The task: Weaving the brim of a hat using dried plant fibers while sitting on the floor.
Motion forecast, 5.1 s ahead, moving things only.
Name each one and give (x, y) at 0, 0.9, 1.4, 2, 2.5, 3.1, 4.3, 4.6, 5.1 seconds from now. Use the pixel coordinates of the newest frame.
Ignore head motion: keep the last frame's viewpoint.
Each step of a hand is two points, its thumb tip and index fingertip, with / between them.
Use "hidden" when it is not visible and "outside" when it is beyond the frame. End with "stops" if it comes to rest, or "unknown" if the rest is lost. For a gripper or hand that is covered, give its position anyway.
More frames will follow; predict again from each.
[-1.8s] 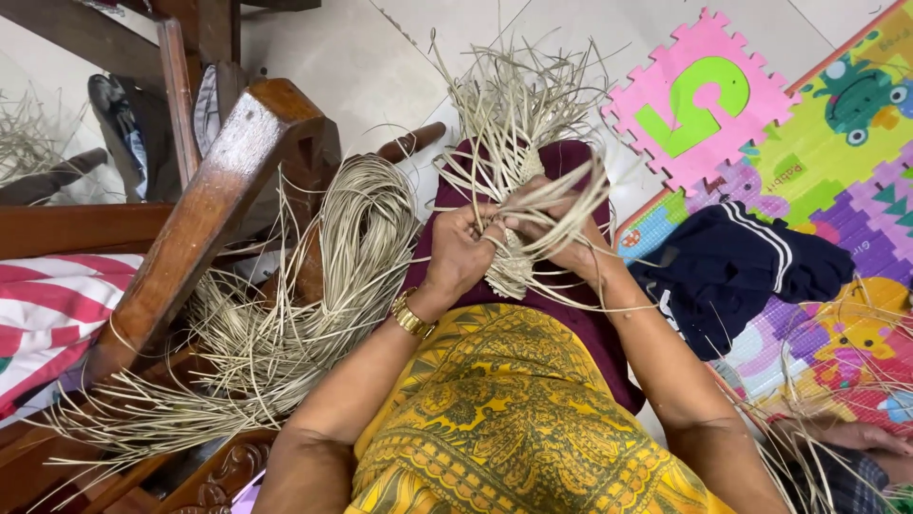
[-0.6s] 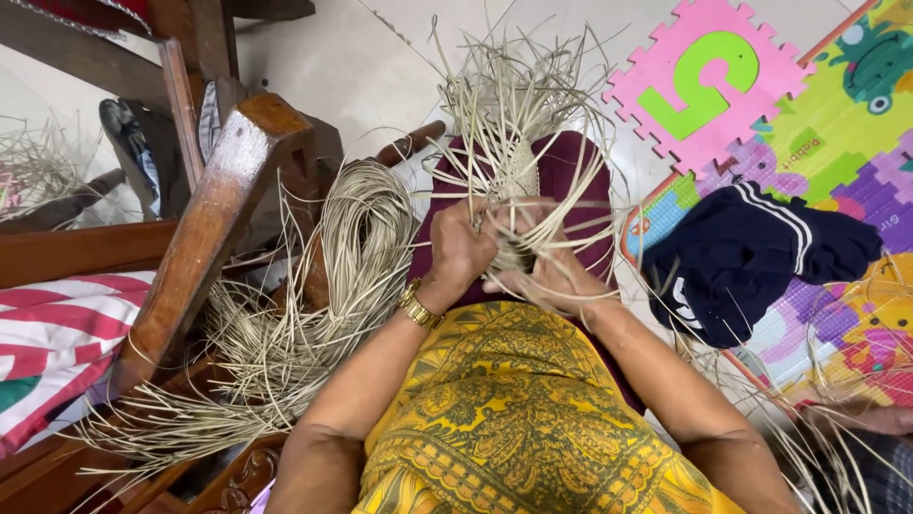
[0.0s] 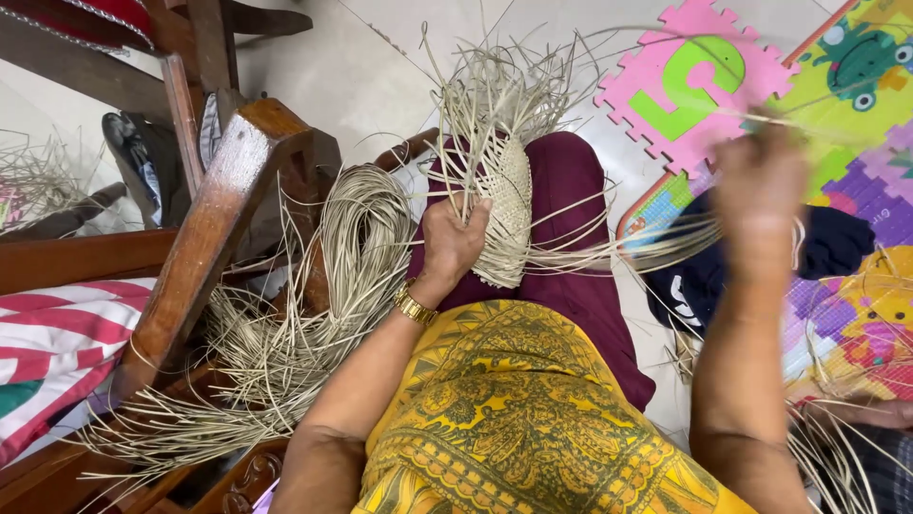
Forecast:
partly woven straw hat: (501, 200) (491, 201) (484, 195) (487, 190) (482, 197) (497, 197) (454, 219) (459, 202) (459, 202)
left hand: (486, 204)/(485, 206) (432, 222)/(423, 215) (425, 234)/(431, 245) (431, 227)/(438, 229) (463, 206)/(464, 217) (517, 202)/(517, 210) (397, 207)/(398, 210) (409, 210)/(409, 210) (429, 198)/(432, 209)
right hand: (731, 137)/(751, 111) (485, 242)/(482, 242) (487, 272)/(494, 242) (488, 291)/(493, 294) (547, 264)/(543, 255) (538, 241)/(558, 192) (551, 234)/(561, 209) (570, 222)/(585, 194) (447, 256)/(435, 242)

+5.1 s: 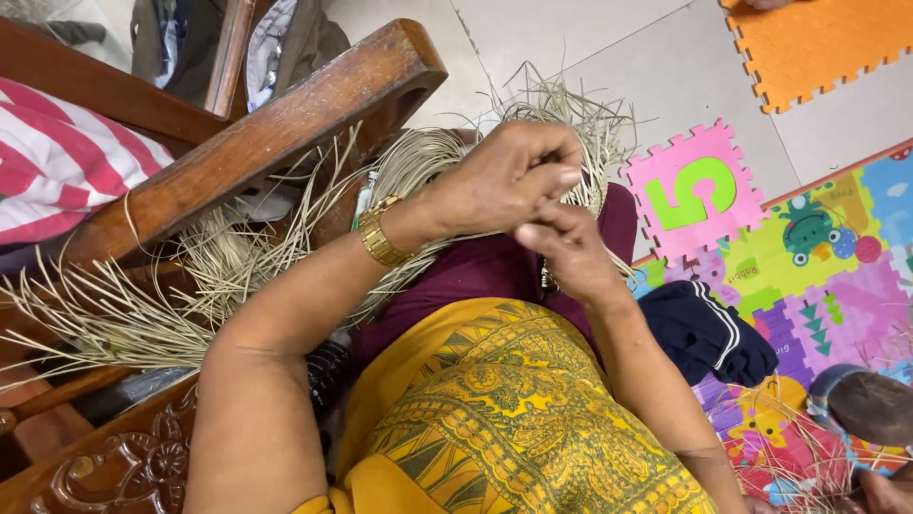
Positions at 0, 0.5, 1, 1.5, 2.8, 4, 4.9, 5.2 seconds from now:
partly woven straw hat: (588, 164) (588, 164) (613, 188) (603, 196) (603, 196) (596, 170) (585, 189) (579, 194)
single dried fiber strand: (549, 211) (621, 214) (585, 237) (585, 213) (612, 133) (565, 201) (568, 211) (644, 269)
left hand: (568, 170)/(563, 183) (533, 216)/(545, 226) (566, 240)/(572, 245) (445, 181)/(475, 174) outside (563, 215)/(556, 213) (550, 212)/(557, 217) (541, 214)/(545, 225)
right hand: (529, 237)/(520, 218) (867, 241)/(905, 210) (613, 243)/(598, 241) (724, 252)/(709, 243) (728, 257)/(725, 264) (588, 179)/(585, 189) (586, 231)/(594, 240) (806, 313)/(807, 317)

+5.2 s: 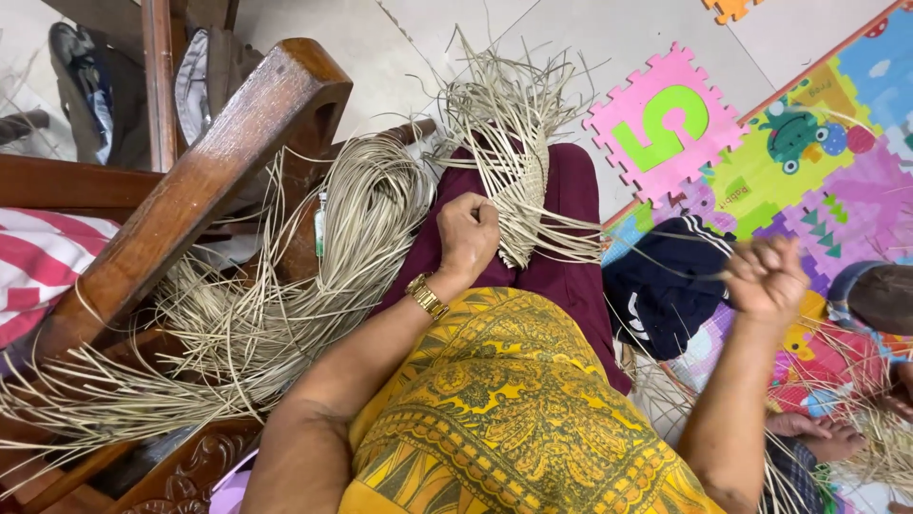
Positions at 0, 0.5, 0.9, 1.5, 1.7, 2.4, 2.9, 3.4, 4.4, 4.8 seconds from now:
partly woven straw hat: (519, 183) (536, 180) (536, 180) (536, 180) (536, 180) (536, 180) (536, 180) (536, 180) (528, 192) (525, 201)
single dried fiber strand: (606, 240) (461, 190) (625, 242) (494, 105) (368, 115) (629, 64) (588, 8) (579, 19) (550, 176) (546, 196)
left hand: (488, 213)/(492, 224) (518, 191)/(520, 168) (594, 247)/(595, 259) (92, 20)/(76, 39) outside (637, 91)/(648, 106) outside outside (498, 196)/(498, 196) (491, 226)/(483, 239)
right hand: (785, 241)/(787, 246) (813, 224)/(794, 226) (659, 236)/(649, 244) (763, 205)/(748, 211) (754, 190)/(745, 197) (670, 109)/(662, 125) (730, 122)/(724, 141) (719, 135)/(715, 143) (528, 228)/(523, 237) (511, 254)/(509, 260)

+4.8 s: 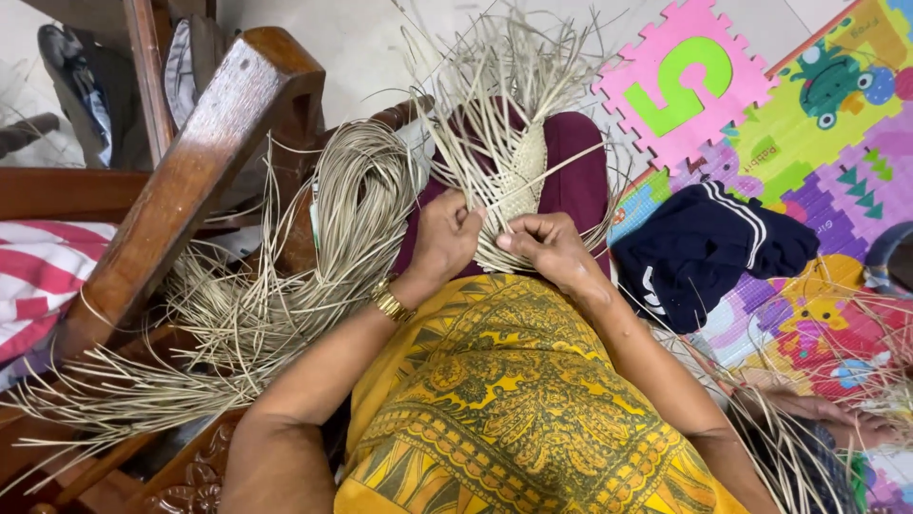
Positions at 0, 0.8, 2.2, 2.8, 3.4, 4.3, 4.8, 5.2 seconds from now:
single dried fiber strand: (535, 178) (586, 203) hidden hidden hidden hidden hidden hidden
left hand: (480, 212)/(473, 226) (489, 208)/(487, 222) (491, 200)/(496, 204) (508, 214)/(499, 218) (503, 197)/(496, 215) (495, 161)/(489, 192) (482, 196)/(477, 198) (166, 120)/(178, 115)
right hand: (499, 242)/(498, 248) (665, 195)/(652, 214) (508, 196)/(504, 196) (511, 186)/(507, 190) (521, 248)/(516, 238) (538, 221)/(535, 188) (553, 184)/(552, 184) (564, 145)/(572, 131)

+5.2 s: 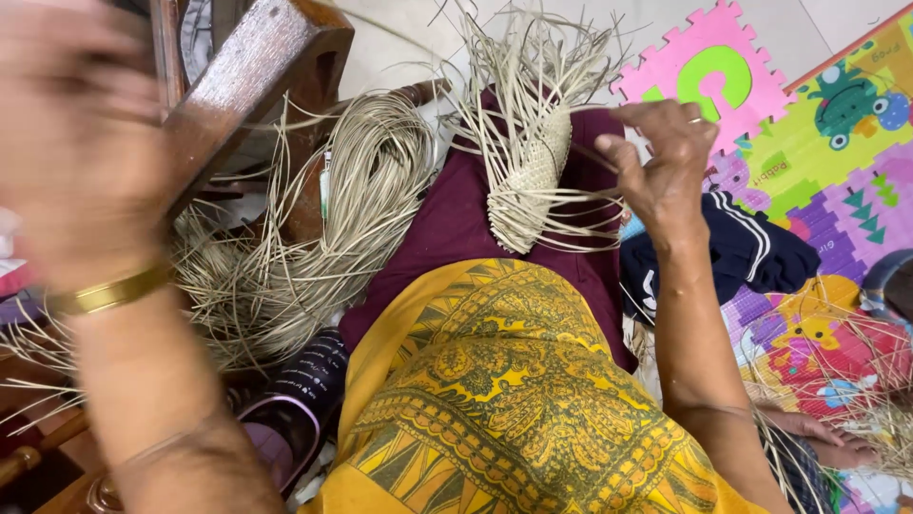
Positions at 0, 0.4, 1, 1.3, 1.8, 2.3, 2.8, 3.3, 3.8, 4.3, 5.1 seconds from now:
partly woven straw hat: (529, 171) (529, 171) (514, 171) (512, 172) (527, 168) (527, 166) (534, 166) (531, 165) (517, 176) stops
left hand: (191, 49)/(205, 45) (262, 182)/(283, 186) (407, 232)/(395, 230) (481, 191)/(475, 183) (505, 182)/(511, 184) (516, 180)/(508, 187) (524, 174)/(526, 164) (502, 196)/(492, 183) (476, 203)/(480, 196) (473, 205)/(487, 203) (478, 210)/(490, 210)
right hand: (598, 132)/(607, 119) (609, 128)/(619, 118) (520, 176)/(525, 146) (511, 192)/(513, 158) (517, 192)/(523, 169) (539, 233)/(530, 229) (521, 198)/(524, 193) (455, 304)/(431, 290) (503, 200)/(489, 178) (564, 203)/(567, 170) (484, 198)/(479, 189)

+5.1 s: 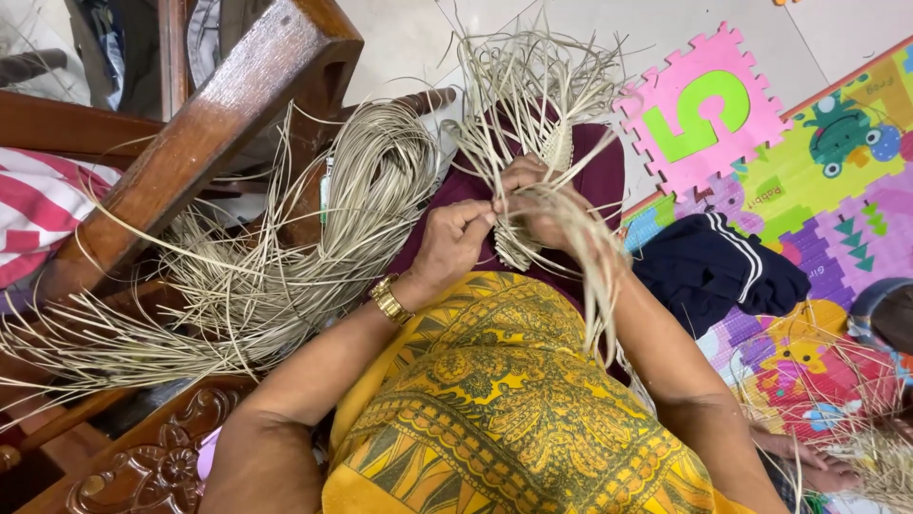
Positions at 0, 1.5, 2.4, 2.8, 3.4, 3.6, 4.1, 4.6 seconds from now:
left hand: (489, 218)/(501, 218) (465, 190)/(463, 203) (465, 199)/(469, 203) (480, 205)/(490, 202) (498, 210)/(497, 208) (491, 194)/(494, 199) stops
right hand: (495, 206)/(491, 197) (513, 262)/(506, 265) (540, 223)/(536, 211) (495, 197)/(501, 183) (498, 184)/(504, 185) (516, 188)/(520, 187) (521, 207)/(507, 205) (529, 176)/(527, 169)

